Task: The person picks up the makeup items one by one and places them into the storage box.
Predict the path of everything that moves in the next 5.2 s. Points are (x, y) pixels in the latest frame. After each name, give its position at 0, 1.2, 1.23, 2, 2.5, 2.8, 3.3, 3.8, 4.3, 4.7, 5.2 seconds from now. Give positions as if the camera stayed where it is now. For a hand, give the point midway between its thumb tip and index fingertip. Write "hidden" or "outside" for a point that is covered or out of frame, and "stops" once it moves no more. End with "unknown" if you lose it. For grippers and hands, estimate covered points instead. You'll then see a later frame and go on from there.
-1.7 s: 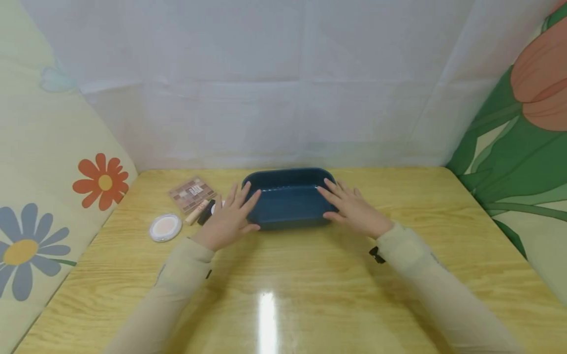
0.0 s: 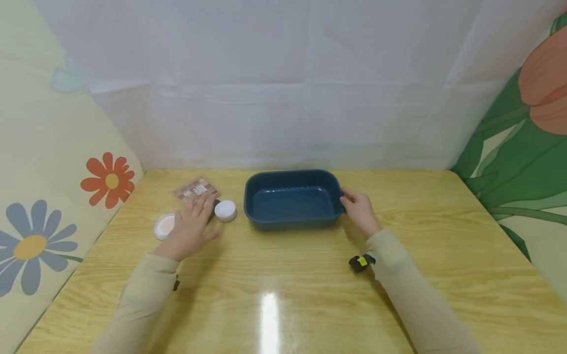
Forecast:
left hand: (217, 214) (199, 214) (198, 214) (188, 218) (184, 220) (182, 221) unknown

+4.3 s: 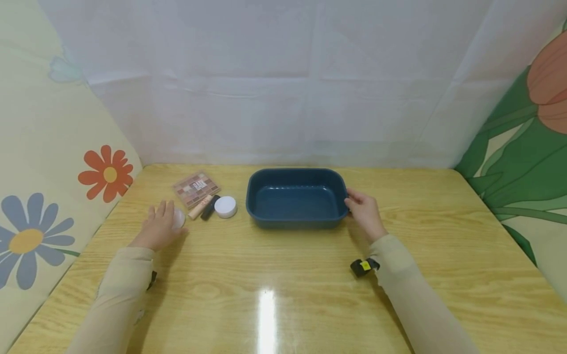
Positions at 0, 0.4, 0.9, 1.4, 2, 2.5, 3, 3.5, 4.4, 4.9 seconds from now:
round white compact with pink powder: (169, 220) (169, 220) (169, 220) (169, 220) (169, 220) (170, 221) (173, 221) (177, 221) (182, 220) (189, 219)
left hand: (178, 217) (176, 217) (176, 217) (177, 217) (176, 220) (176, 228) (182, 228) (184, 229) (187, 225) (195, 221)

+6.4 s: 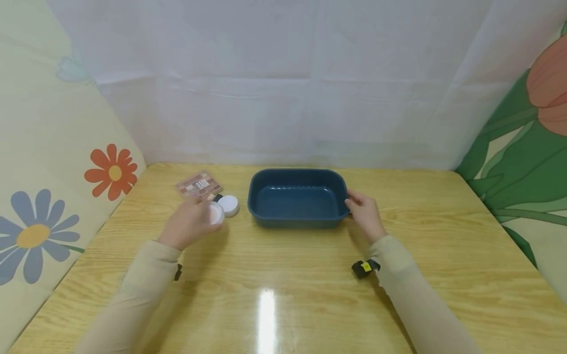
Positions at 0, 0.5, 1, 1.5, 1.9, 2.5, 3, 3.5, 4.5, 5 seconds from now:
round white compact with pink powder: (209, 214) (213, 213) (220, 211) (224, 209) (230, 206) (234, 204) (239, 202) (244, 200) (259, 196) (264, 196)
left hand: (215, 216) (219, 217) (226, 216) (230, 216) (236, 213) (241, 209) (244, 206) (250, 203) (266, 198) (270, 196)

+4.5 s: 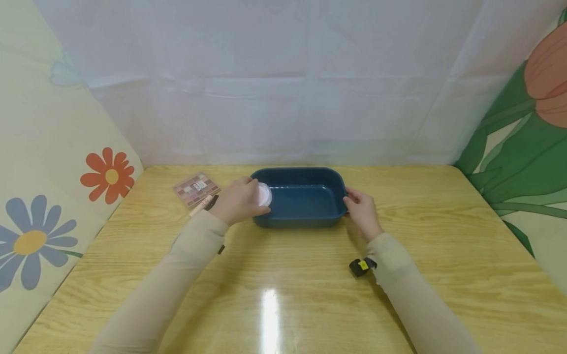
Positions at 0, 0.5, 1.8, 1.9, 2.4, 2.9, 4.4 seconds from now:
round white compact with pink powder: (257, 196) (261, 196) (271, 194) (273, 195) (280, 196) (285, 196) (300, 197)
left hand: (264, 198) (268, 196) (279, 195) (281, 195) (288, 197) (293, 196) (307, 199)

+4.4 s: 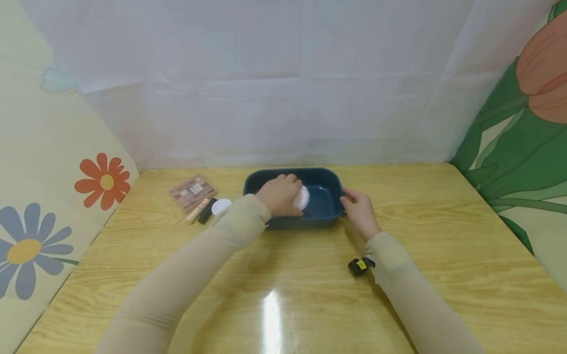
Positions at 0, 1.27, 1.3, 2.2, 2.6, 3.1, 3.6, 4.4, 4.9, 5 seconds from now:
round white compact with pink powder: (297, 198) (308, 197) (309, 197) (316, 198) (318, 200) (321, 202) (319, 206) stops
left hand: (304, 199) (315, 199) (315, 199) (321, 201) (323, 204) (324, 207) (322, 209) (323, 211) (328, 209) (329, 209)

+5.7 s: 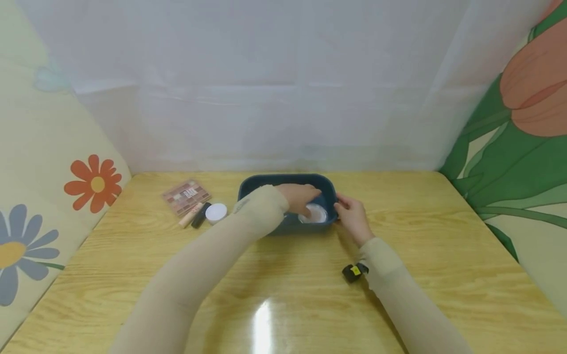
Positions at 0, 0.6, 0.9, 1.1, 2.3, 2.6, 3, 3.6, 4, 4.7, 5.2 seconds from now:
left hand: (320, 203) (307, 199) (302, 201) (298, 201) (271, 200) (266, 200) (258, 199) (241, 200) (233, 202) (228, 210) (225, 213)

